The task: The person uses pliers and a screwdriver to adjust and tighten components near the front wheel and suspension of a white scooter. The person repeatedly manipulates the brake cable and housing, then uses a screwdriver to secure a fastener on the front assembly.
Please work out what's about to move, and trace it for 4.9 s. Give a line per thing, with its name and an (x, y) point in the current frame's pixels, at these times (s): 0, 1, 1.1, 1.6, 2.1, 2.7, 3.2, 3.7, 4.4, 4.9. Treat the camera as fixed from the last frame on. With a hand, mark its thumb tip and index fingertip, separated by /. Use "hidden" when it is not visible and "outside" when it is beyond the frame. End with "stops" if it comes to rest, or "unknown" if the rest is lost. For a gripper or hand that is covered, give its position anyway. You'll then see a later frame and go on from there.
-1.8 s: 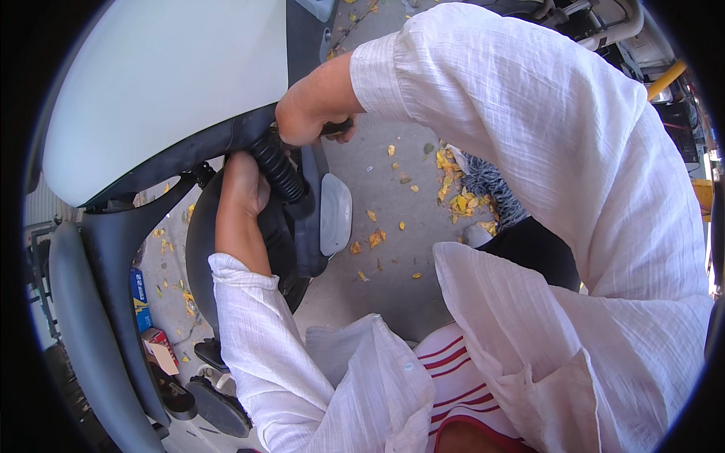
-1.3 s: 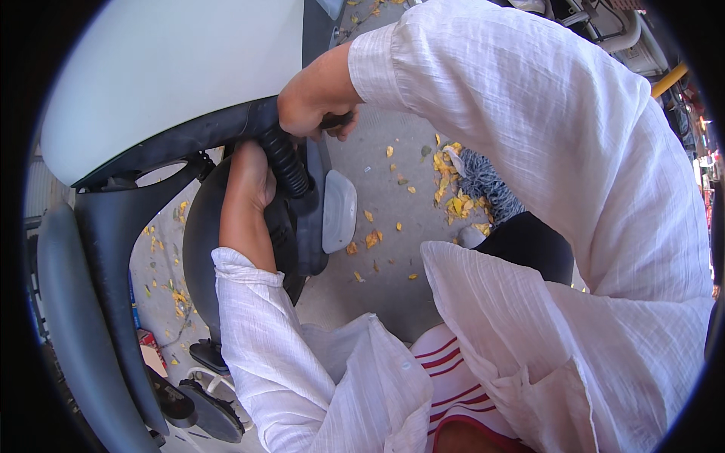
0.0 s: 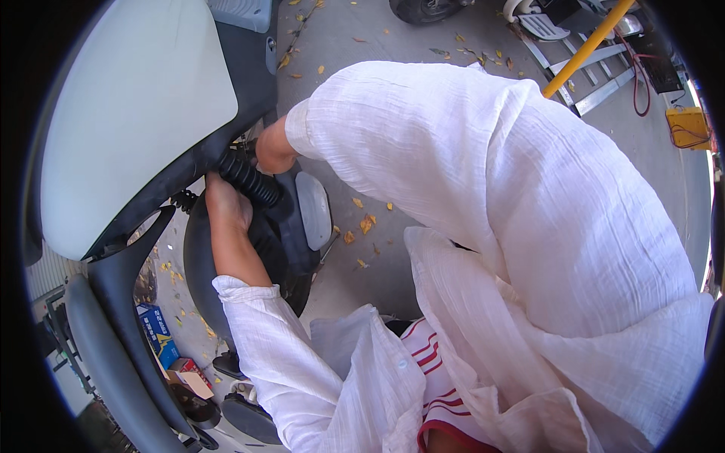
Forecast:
long-nose pliers with black and yellow handles: (253, 147) (253, 156) (244, 160) (257, 145) (273, 129) (296, 142) (298, 141) (274, 149) (276, 148) (272, 161)
left hand: (215, 156)/(234, 146) (215, 160)/(234, 153) (209, 168)/(226, 159) (212, 160)/(231, 146) (211, 160)/(231, 146) (208, 160)/(232, 151) (202, 168)/(227, 160) stops
right hand: (291, 160)/(282, 163) (288, 174)/(286, 167) (276, 178)/(276, 170) (253, 152)/(261, 147) (271, 140)/(274, 132) (334, 147)/(308, 156) (318, 150)/(310, 153) (294, 162)/(307, 159) (292, 157)/(302, 153) (299, 177)/(301, 168)

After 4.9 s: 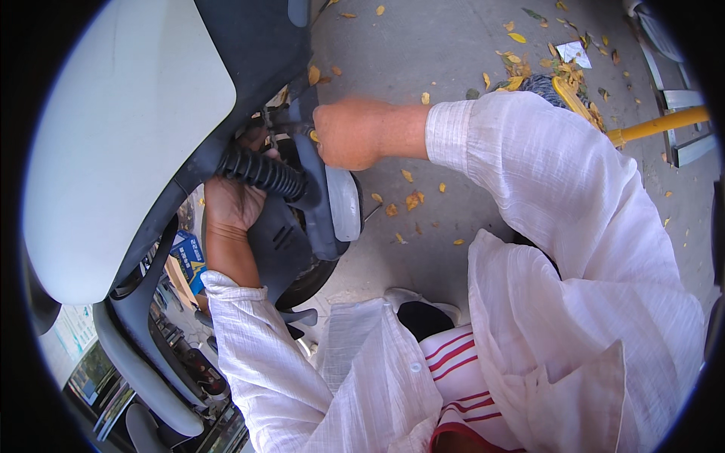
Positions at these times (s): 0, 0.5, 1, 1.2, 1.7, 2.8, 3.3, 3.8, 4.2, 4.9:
long-nose pliers with black and yellow handles: (306, 131) (394, 124) (309, 126) (299, 126) (299, 125) (368, 133) (427, 131) (437, 165) (438, 177) (456, 173)
screwdriver with brownish handle: (369, 215) (369, 215) (369, 215) (369, 215) (369, 215) (369, 215) (369, 215) (370, 234) (370, 247) (400, 245)
left hand: (220, 143)/(254, 127) (223, 141)/(252, 123) (222, 142)/(255, 125) (223, 142)/(255, 126) (222, 141)/(252, 125) (222, 140)/(253, 124) (205, 192)/(225, 167) (317, 250)/(337, 239) (376, 250)/(368, 242) (400, 229)/(401, 235)
right hand: (337, 156)/(343, 140) (403, 148)/(410, 138) (341, 151)/(353, 147) (329, 147)/(340, 146) (330, 147)/(342, 145) (368, 152)/(388, 156) (437, 146)/(444, 142) (454, 174)/(454, 164) (459, 179)/(453, 169) (471, 183)/(462, 163)

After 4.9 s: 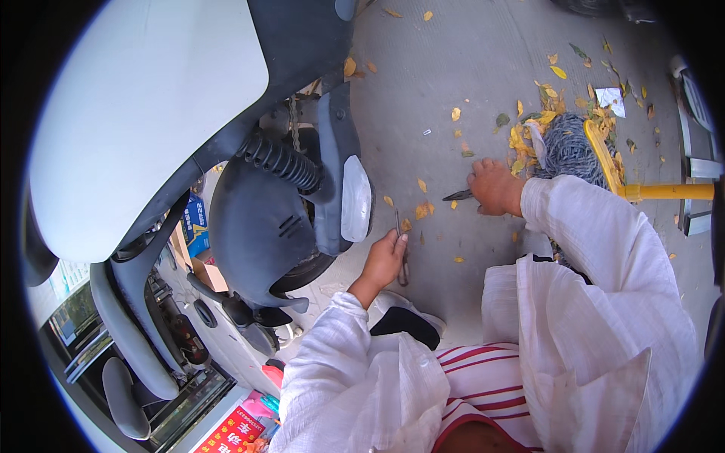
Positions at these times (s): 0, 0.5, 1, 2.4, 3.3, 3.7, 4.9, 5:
long-nose pliers with black and yellow handles: (469, 194) (448, 235) stops
screwdriver with brownish handle: (401, 251) (456, 201) (304, 95) (266, 114) (275, 112) (319, 118) (317, 141) (317, 140)
left hand: (404, 236)/(403, 242) (365, 213)/(379, 217) (215, 260)/(221, 250) (197, 175)/(202, 160) (266, 162)/(266, 123) (260, 163)/(259, 127) (265, 162)/(264, 126) (266, 161)/(265, 127)
right hand: (482, 206)/(477, 184) (455, 215)/(447, 196) (323, 92)/(306, 80) (301, 138)/(305, 125) (326, 146)/(316, 125) (365, 146)/(360, 135) (318, 156)/(323, 165) (319, 159)/(325, 168)

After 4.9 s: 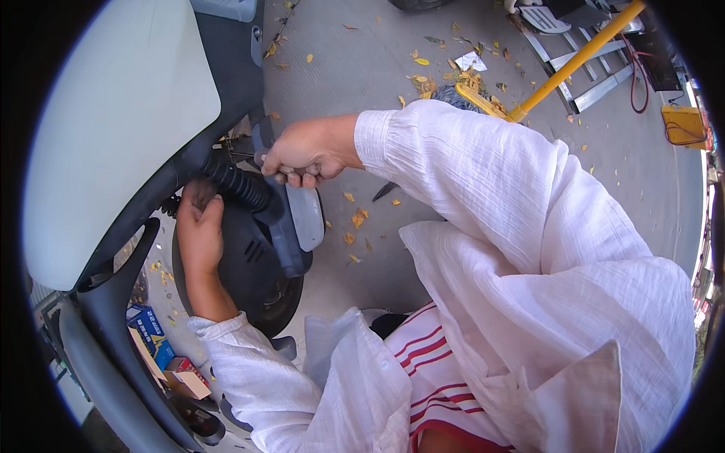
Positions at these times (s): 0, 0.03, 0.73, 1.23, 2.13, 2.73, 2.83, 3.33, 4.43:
screwdriver with brownish handle: (261, 159) (260, 158) (234, 130) (255, 138) (282, 154) (246, 178) (244, 165) (216, 173) (278, 152)
left hand: (216, 196)/(207, 169) (217, 196)/(208, 170) (218, 192)/(208, 161) (214, 195)/(204, 167) (209, 196)/(207, 187) (261, 172)/(248, 158) (261, 175)/(242, 161) (217, 184)/(201, 188) (323, 149)/(312, 158)
right hand: (265, 168)/(272, 171) (266, 172)/(274, 175) (264, 151)/(259, 150) (285, 154)/(281, 149) (296, 161)/(306, 151) (256, 187)/(246, 161) (272, 188)/(261, 170) (293, 191)/(291, 196) (285, 158)/(304, 168)

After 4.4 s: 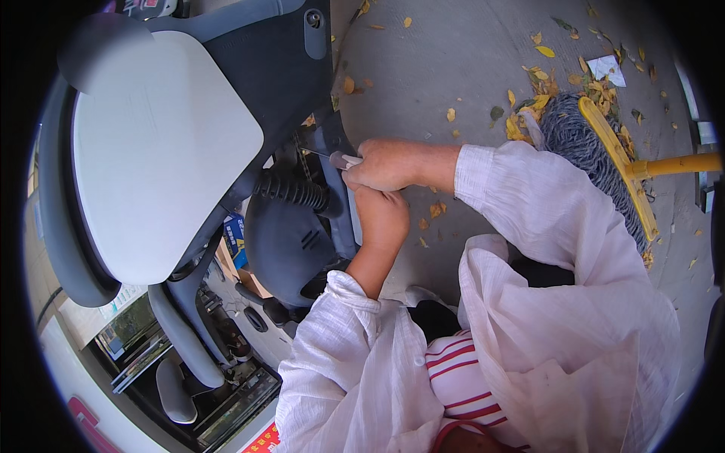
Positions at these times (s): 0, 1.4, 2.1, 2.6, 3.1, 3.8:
screwdriver with brownish handle: (341, 161) (254, 225) (279, 217) (294, 181) (326, 322) (432, 172)
left hand: (385, 167)/(379, 166) (275, 231)/(255, 222) (274, 236)/(257, 225) (276, 241)/(256, 231) (272, 241)/(255, 230) (269, 240)/(256, 228)
right hand: (343, 174)/(370, 176) (279, 210)/(276, 188) (271, 237)/(281, 215) (283, 250)/(284, 236) (326, 312)/(318, 305) (385, 152)/(403, 143)

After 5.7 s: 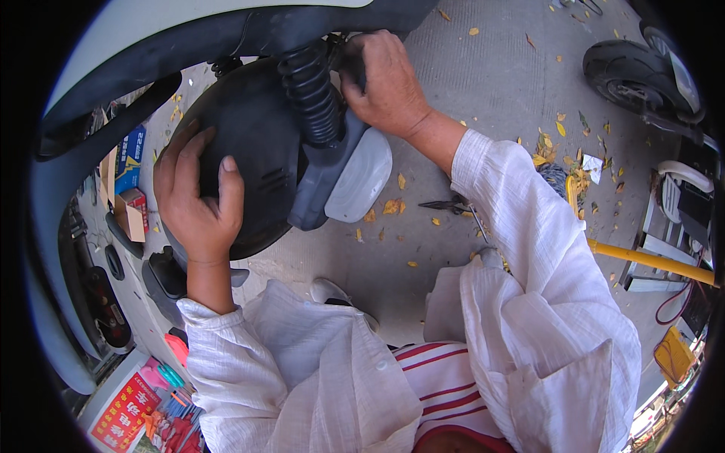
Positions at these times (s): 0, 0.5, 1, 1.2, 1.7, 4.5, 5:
left hand: (223, 158)/(208, 130) (232, 154)/(217, 126) (246, 314)/(223, 282) (259, 377)/(240, 352) (178, 317)/(177, 308) unknown
right hand: (352, 76)/(352, 47) (356, 71)/(357, 45) (362, 123)/(343, 105) (185, 197)/(140, 184) unknown

